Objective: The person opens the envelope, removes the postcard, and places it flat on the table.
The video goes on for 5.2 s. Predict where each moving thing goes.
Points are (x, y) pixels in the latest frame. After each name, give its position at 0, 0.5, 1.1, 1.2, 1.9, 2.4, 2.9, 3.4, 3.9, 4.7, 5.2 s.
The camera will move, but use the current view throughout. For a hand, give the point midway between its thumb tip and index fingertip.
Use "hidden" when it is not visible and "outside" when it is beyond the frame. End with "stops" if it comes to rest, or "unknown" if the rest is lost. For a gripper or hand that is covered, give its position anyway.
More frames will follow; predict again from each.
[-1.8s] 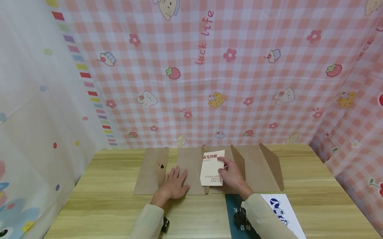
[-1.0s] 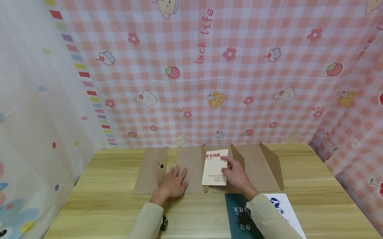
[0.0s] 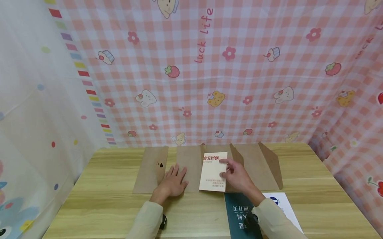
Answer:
cream postcard with red lettering: (214, 172) (215, 176) (214, 183) (213, 184) (210, 190) (209, 196) (205, 201) (204, 206) (202, 209) (201, 212) (201, 213)
right hand: (217, 165) (218, 169) (217, 175) (217, 176) (213, 183) (212, 188) (209, 193) (207, 197) (206, 199) (205, 202) (205, 203)

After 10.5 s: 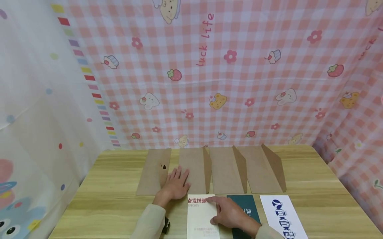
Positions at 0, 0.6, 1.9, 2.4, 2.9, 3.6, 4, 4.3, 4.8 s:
left hand: (189, 173) (188, 172) (176, 163) (167, 164) (159, 166) (154, 169) (154, 171) stops
right hand: (206, 207) (205, 197) (192, 185) (183, 181) (175, 180) (166, 181) (159, 183) stops

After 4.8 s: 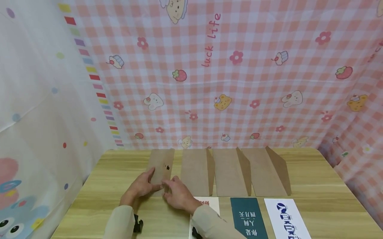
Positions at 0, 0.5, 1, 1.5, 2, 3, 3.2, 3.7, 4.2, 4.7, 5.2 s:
right hand: (163, 185) (164, 184) (168, 182) (173, 182) (174, 181) (172, 173) stops

